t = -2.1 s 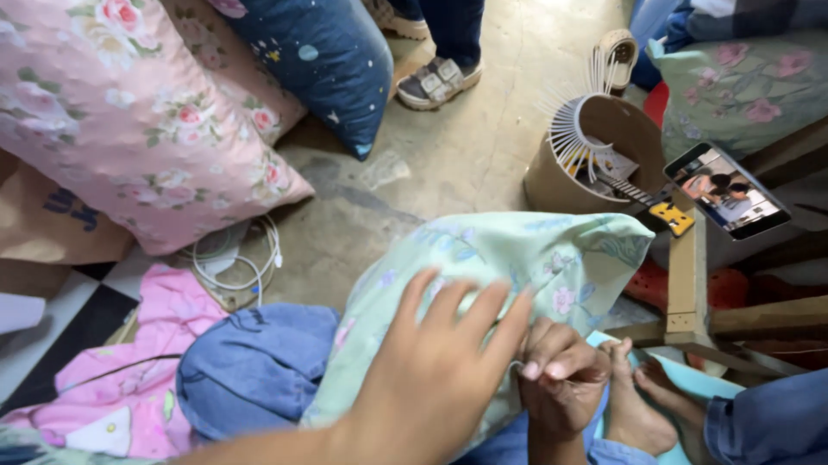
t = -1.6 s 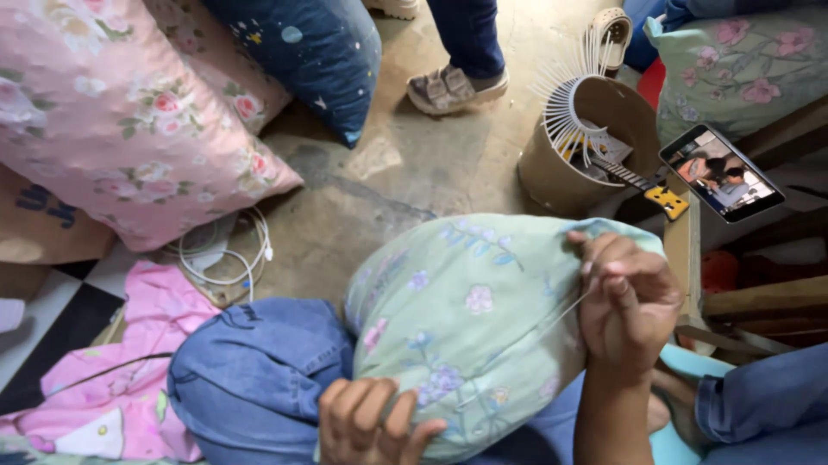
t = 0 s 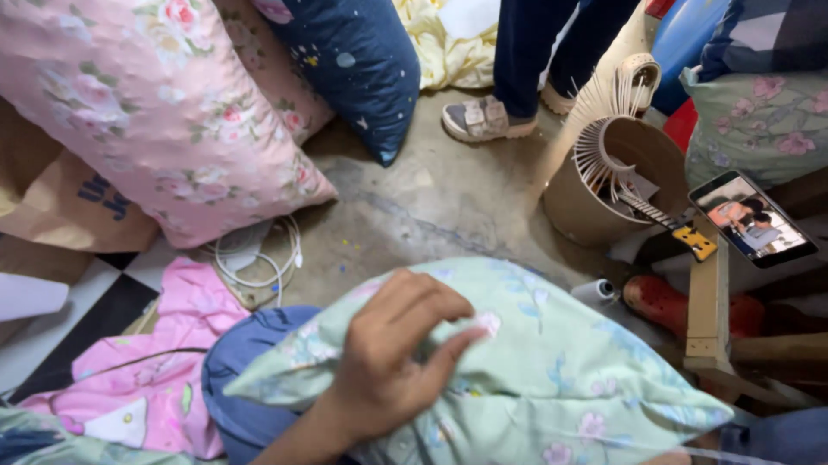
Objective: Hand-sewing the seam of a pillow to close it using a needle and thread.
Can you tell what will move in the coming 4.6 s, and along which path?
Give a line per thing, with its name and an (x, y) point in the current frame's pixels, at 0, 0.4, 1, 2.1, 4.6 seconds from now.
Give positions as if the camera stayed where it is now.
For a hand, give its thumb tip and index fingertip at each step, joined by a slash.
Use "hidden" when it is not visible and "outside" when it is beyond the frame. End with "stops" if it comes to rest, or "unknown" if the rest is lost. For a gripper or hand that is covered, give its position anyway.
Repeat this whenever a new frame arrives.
mint green floral pillow: (492, 368) (471, 363) (456, 350) (453, 341) (506, 390)
sewing needle with white thread: hidden (563, 417) (515, 382) (512, 377) (494, 418)
left hand: (473, 322)/(464, 311) (489, 394)/(480, 372) (487, 349)/(460, 368) (485, 361)/(455, 383) (521, 415)/(455, 411)
right hand: (764, 430)/(782, 443) (567, 418)/(568, 411) (526, 376)/(539, 370) (527, 374)/(528, 365) unknown

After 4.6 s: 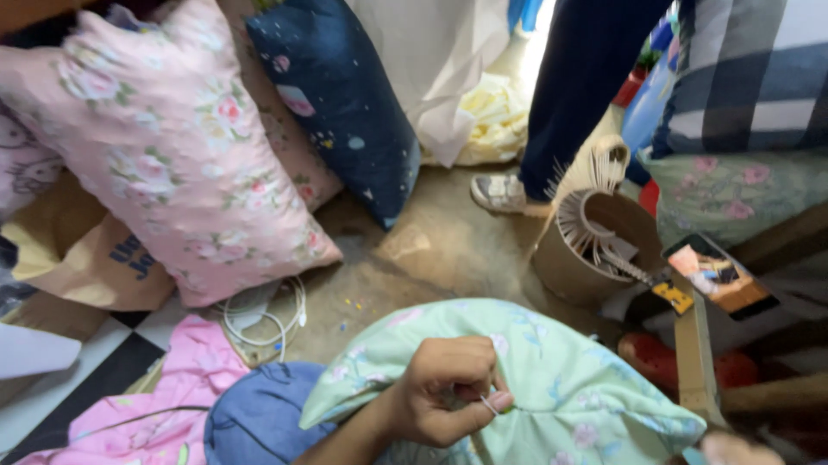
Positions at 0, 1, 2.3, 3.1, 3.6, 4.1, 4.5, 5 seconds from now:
mint green floral pillow: (498, 381) (503, 392) (551, 363) (541, 363) (547, 369) (540, 371) (529, 375) (502, 382)
sewing needle with white thread: (489, 404) (439, 435) outside outside outside outside (580, 415) (562, 415)
left hand: (510, 398)/(458, 403) (484, 410)/(474, 429) (543, 363)/(525, 391) (559, 411)/(577, 387) (574, 426)/(583, 416) (563, 425)/(569, 419) (549, 408)/(551, 405) (526, 404)/(522, 396)

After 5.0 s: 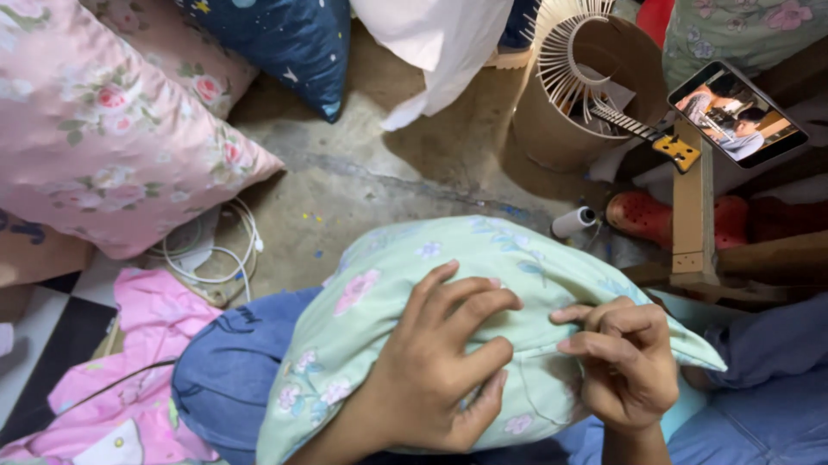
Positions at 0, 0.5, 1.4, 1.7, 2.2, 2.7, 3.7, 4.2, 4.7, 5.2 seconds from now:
mint green floral pillow: (472, 333) (464, 332) (466, 329) (466, 329) (466, 328) (468, 330) (479, 335) (466, 348) (454, 371) (487, 367)
sewing needle with white thread: (550, 351) (544, 354) (534, 355) (532, 360) (534, 360) (536, 364) (595, 340) hidden hidden hidden
left hand: (503, 375)/(498, 362) (498, 363)/(495, 354) (502, 365)/(494, 355) (509, 367)/(498, 351) (503, 362)/(501, 356) (504, 364)/(511, 360) (522, 391)/(532, 391) (270, 323)/(251, 272) outside/(492, 446) (495, 406)/(458, 427)
right hand: (585, 337)/(566, 341) (575, 341)/(561, 344) (566, 346)/(554, 344) (573, 355)/(557, 353) (560, 352)/(556, 349) (557, 354)/(558, 347) (610, 358)/(601, 325) (724, 319)/(698, 328) (737, 355)/(719, 340) (760, 379)/(755, 356)

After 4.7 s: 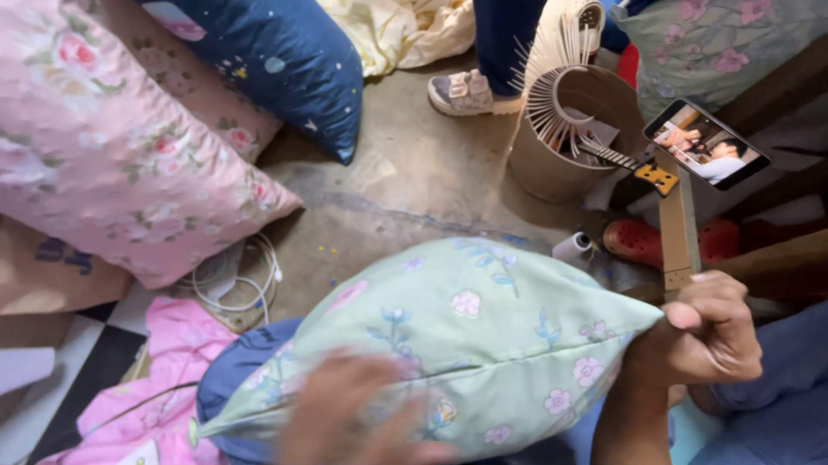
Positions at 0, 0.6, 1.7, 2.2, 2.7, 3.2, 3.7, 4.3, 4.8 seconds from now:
mint green floral pillow: (446, 351) (472, 341) (487, 335) (490, 339) (487, 342) (485, 339) (474, 328) (458, 333) (464, 328)
left hand: (486, 451)/(470, 388) (475, 362)/(444, 382) (530, 430)/(485, 400) (535, 376)/(546, 383) (524, 393)/(520, 403) (523, 405)/(516, 388) (485, 351)/(471, 354) (488, 391)/(453, 398) (455, 366)/(446, 357)
right hand: (674, 315)/(673, 315) (704, 341)/(711, 332) (631, 389)/(597, 382) unknown

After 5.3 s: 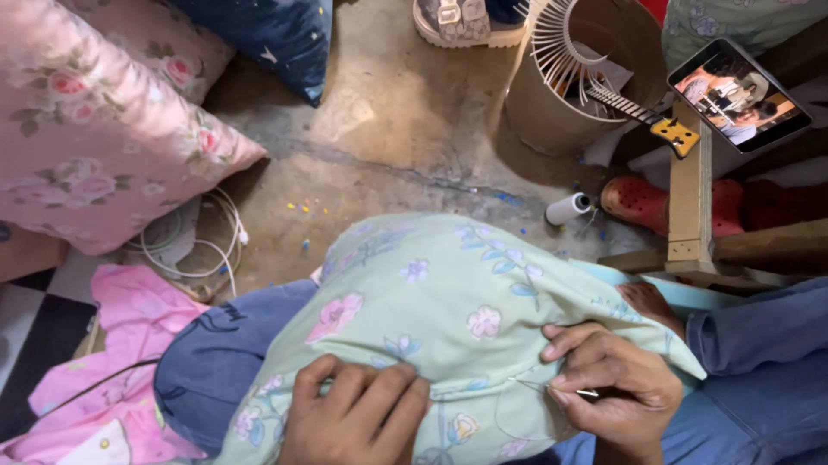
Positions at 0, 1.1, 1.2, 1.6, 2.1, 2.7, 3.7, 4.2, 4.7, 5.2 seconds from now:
mint green floral pillow: (459, 342) (458, 349) (458, 349) (457, 347) (457, 350) (468, 355) (478, 376) (465, 363) (481, 367) (485, 363)
sewing needle with white thread: (556, 387) (532, 389) (532, 388) (532, 391) (510, 405) (504, 403) outside (683, 347) (764, 388) (763, 397)
left hand: (423, 390)/(422, 386) (386, 452)/(412, 438) (395, 447)/(415, 437) (407, 393)/(422, 405) (426, 389)/(438, 369) (493, 427)/(501, 414) (521, 463)/(493, 459) outside/(478, 464) (516, 449)/(490, 430) (502, 437)/(485, 428)
right hand: (553, 390)/(560, 384) (541, 388)/(543, 380) (541, 386)/(543, 378) (546, 377)/(542, 378) (528, 391)/(520, 389) (520, 413)/(512, 397) outside (735, 336)/(725, 337) outside/(819, 376) outside/(806, 396)

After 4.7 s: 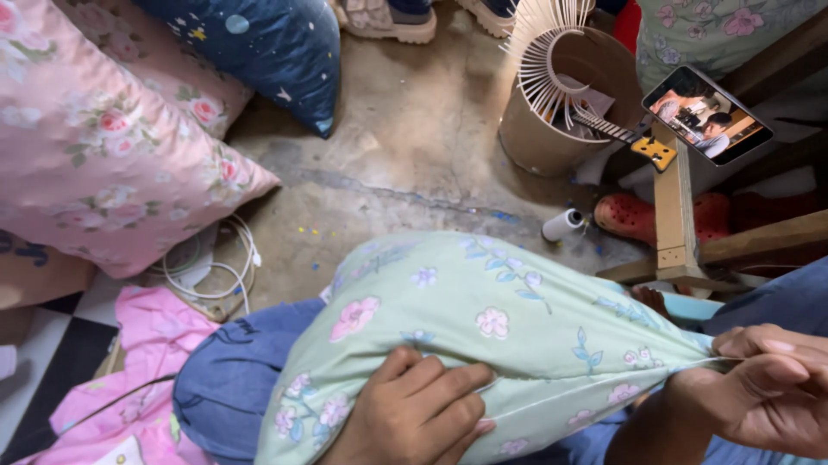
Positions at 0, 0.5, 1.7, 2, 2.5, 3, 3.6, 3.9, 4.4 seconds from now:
mint green floral pillow: (466, 351) (471, 351) (467, 349) (454, 345) stops
sewing needle with white thread: (718, 360) (727, 376) (578, 384) (536, 387) (504, 376) (499, 380) (493, 382) (488, 384) (493, 390)
left hand: (495, 417)/(473, 405) (481, 404)/(468, 399) (483, 433)/(492, 436) (440, 411)/(447, 410) (448, 391)/(446, 387) (449, 391)/(443, 388) (445, 395)/(437, 390) stops
right hand: (808, 363)/(767, 349) (826, 395)/(767, 375) (637, 416)/(656, 383) (548, 371)/(532, 370) (529, 359)/(517, 357) (523, 367)/(511, 366) (517, 369)/(505, 367) (512, 376)/(501, 366) (515, 383)/(505, 379)

